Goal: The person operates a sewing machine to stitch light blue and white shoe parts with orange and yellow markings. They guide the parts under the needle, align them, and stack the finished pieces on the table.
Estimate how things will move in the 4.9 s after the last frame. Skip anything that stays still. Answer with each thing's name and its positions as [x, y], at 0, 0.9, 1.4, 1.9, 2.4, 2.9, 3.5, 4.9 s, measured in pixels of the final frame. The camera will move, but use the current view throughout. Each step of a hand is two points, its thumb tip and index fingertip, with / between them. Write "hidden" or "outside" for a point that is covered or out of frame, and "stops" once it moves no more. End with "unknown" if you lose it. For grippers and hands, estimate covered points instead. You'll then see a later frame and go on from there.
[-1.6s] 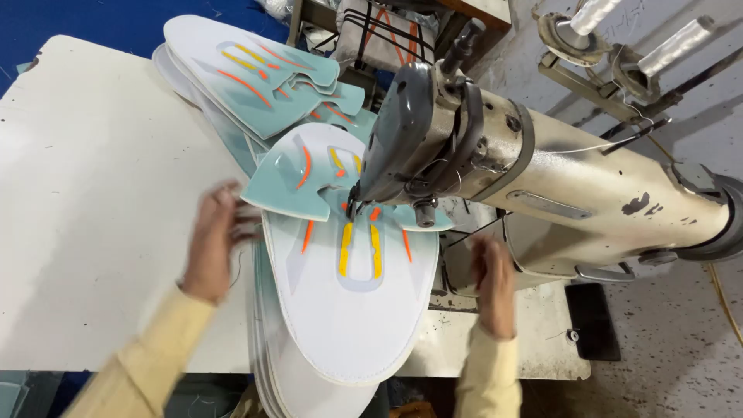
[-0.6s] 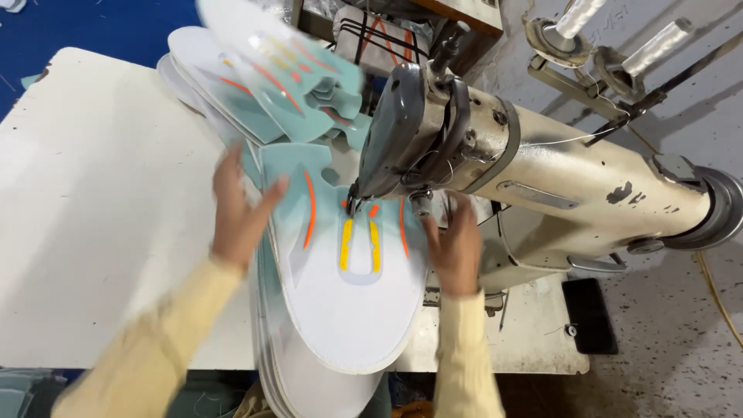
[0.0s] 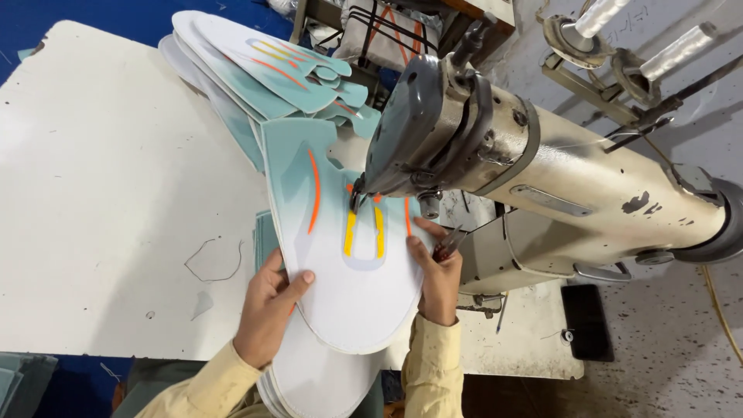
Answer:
light blue and white shoe upper: [358, 246] [367, 206] [364, 219] [376, 224] [358, 235] [360, 196] [355, 180] [355, 180]
light blue and white shoe upper: [323, 377] [323, 377] [323, 377] [323, 377] [323, 377] [323, 377] [336, 324] [354, 290]
small thread snips: [448, 243] [445, 248] [445, 312] [384, 324] [446, 273] [455, 227] hidden [443, 285]
left hand: [310, 274]/[314, 245] [304, 214]/[312, 199] [318, 240]/[325, 225] [341, 308]/[337, 268] [267, 246]/[267, 220] [280, 207]/[280, 185] [298, 350]/[284, 299] [304, 262]/[302, 230]
right hand: [411, 239]/[418, 224] [415, 234]/[419, 230] [430, 285]/[429, 273] [368, 316]/[380, 293] [421, 264]/[419, 259] [431, 220]/[426, 218] [384, 350]/[406, 327] [413, 278]/[414, 261]

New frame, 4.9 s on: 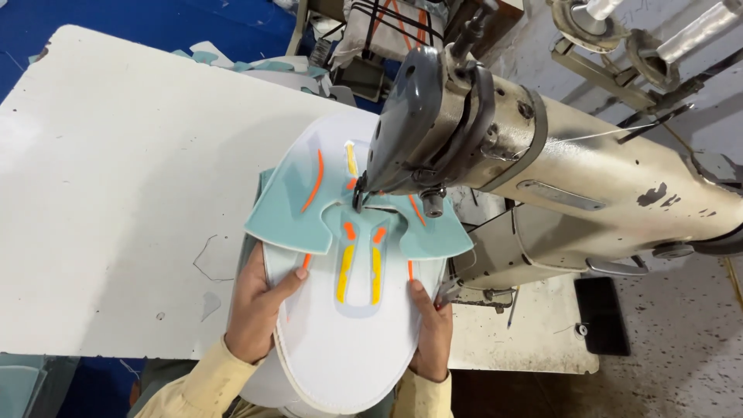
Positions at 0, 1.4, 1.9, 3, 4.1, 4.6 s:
light blue and white shoe upper: [355, 178] [364, 137] [361, 136] hidden hidden hidden
light blue and white shoe upper: [354, 300] [367, 272] [367, 272] [364, 254] [379, 222] [378, 232]
small thread snips: [448, 290] hidden hidden [455, 250] [428, 296] [452, 292]
left hand: [304, 270]/[302, 237] [316, 130]/[327, 100] [311, 129]/[320, 98] [317, 282]/[318, 247] [333, 280]/[331, 262] [328, 246]/[338, 237]
right hand: [417, 283]/[418, 265] [406, 190]/[405, 169] [392, 173]/[392, 150] [418, 246]/[418, 230] [399, 275]/[408, 258] [434, 278]/[442, 252]

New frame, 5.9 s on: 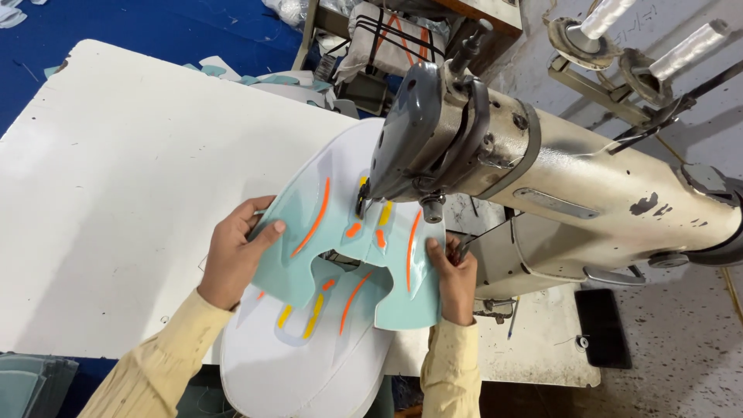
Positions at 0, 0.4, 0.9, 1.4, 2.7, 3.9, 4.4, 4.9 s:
light blue and white shoe upper: [362, 223] [355, 198] [355, 198] [355, 198] [353, 171] [269, 71] [269, 71] hidden
light blue and white shoe upper: [302, 323] [302, 323] [321, 325] [354, 311] [364, 262] [362, 255] [363, 236] [366, 211]
small thread snips: [461, 250] [454, 322] [402, 347] [446, 315] hidden [447, 241] [448, 241] [449, 225]
left hand: [283, 224]/[285, 203] [218, 245]/[223, 229] [267, 312]/[263, 283] [305, 295]/[307, 260] [293, 143]/[297, 140] [302, 261]/[291, 228] [325, 279]/[327, 251] [326, 239]/[331, 215]
right hand: [430, 242]/[428, 239] [435, 306]/[418, 313] [382, 346]/[380, 341] [416, 309]/[417, 295] [439, 182]/[444, 181] [426, 237]/[446, 212] [414, 241]/[414, 225] [422, 221]/[419, 219]

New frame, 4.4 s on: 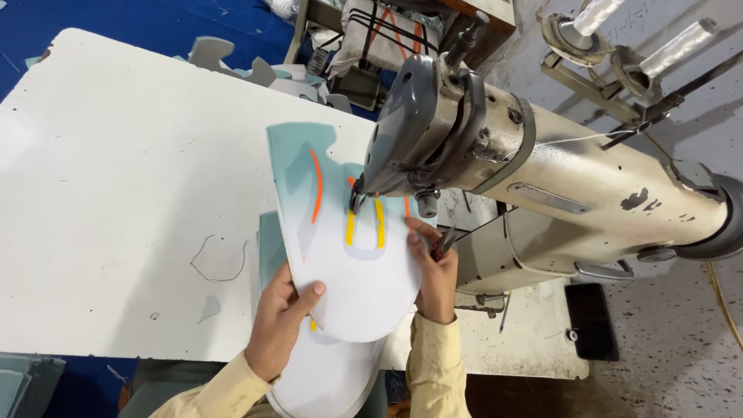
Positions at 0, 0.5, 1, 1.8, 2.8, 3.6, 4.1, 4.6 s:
light blue and white shoe upper: [359, 239] [362, 214] [374, 225] [366, 249] [358, 203] [351, 184] stops
light blue and white shoe upper: [325, 360] [325, 360] [325, 360] [325, 360] [325, 360] [325, 360] [325, 360] [316, 335]
small thread snips: [445, 243] [445, 226] [408, 299] [356, 365] [458, 239] [546, 410] [414, 348] [395, 332]
left hand: [320, 284]/[323, 255] [322, 244]/[326, 219] [343, 280]/[340, 256] [313, 304]/[304, 265] [278, 216]/[278, 197] [271, 321]/[269, 303] [178, 332]/[178, 329] unknown
right hand: [411, 243]/[411, 226] [419, 223]/[415, 220] [380, 283]/[391, 260] [344, 351]/[356, 307] [440, 233]/[435, 226] [527, 396]/[526, 392] [408, 342]/[406, 336] [384, 336]/[399, 317]

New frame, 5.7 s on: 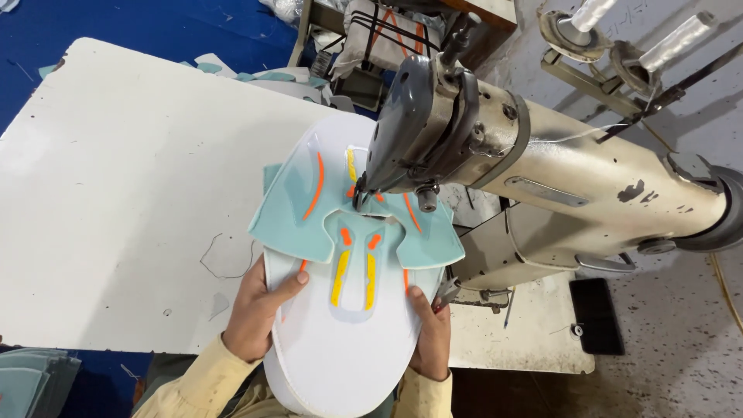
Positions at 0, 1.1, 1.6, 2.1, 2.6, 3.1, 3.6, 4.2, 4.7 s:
light blue and white shoe upper: [355, 183] [355, 183] [364, 123] [284, 90] hidden hidden hidden hidden hidden
light blue and white shoe upper: [351, 302] [364, 247] [364, 247] [359, 249] [359, 232] [361, 206] [372, 212] [373, 217] [364, 229]
small thread snips: [447, 290] hidden hidden [452, 229] [446, 236] [444, 216] [415, 282] [435, 283] [448, 308]
left hand: [306, 277]/[307, 251] [238, 128]/[257, 123] [318, 122]/[328, 91] [294, 246]/[290, 217] [323, 272]/[323, 243] [322, 232]/[325, 207] [330, 258]/[329, 238] [314, 226]/[321, 216] [295, 282]/[291, 257]
right hand: [414, 289]/[414, 273] [484, 187]/[479, 183] [377, 164]/[379, 133] [431, 229]/[444, 209] [419, 231]/[417, 217] [421, 214]/[421, 202] [390, 269]/[392, 258] [414, 274]/[423, 251] [429, 297]/[425, 284]

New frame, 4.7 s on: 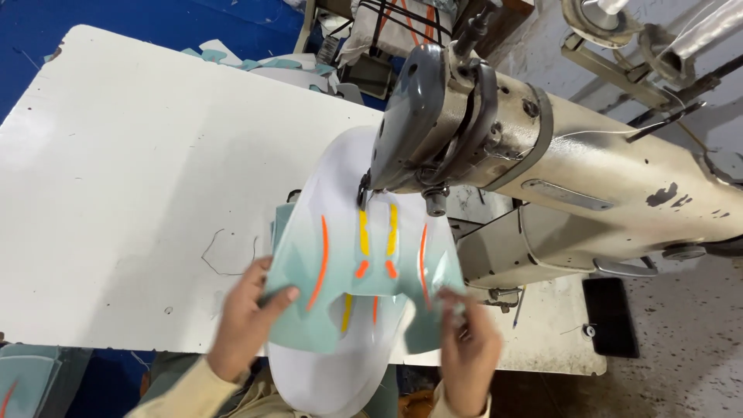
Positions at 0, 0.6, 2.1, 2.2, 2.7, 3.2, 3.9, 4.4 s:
light blue and white shoe upper: [369, 238] [360, 217] [358, 181] [358, 181] [358, 181] [358, 181] [371, 122] [311, 91]
light blue and white shoe upper: [342, 327] [342, 327] [354, 315] [351, 314] [360, 284] [368, 261] [372, 253] [372, 253]
small thread snips: [457, 319] [462, 252] [460, 301] [458, 298] [460, 273] [476, 243] hidden hidden
left hand: [296, 290]/[292, 262] [276, 223]/[275, 201] [307, 286]/[313, 257] [305, 287]/[310, 256] [312, 263]/[313, 236] [312, 244]/[312, 219] [317, 126]/[326, 95] [274, 125]/[263, 103]
right hand: [438, 307]/[433, 292] [435, 243]/[433, 243] [426, 294]/[422, 273] [425, 291]/[422, 270] [429, 263]/[425, 251] [457, 238]/[444, 238] [417, 180]/[417, 156] [437, 193]/[443, 176]

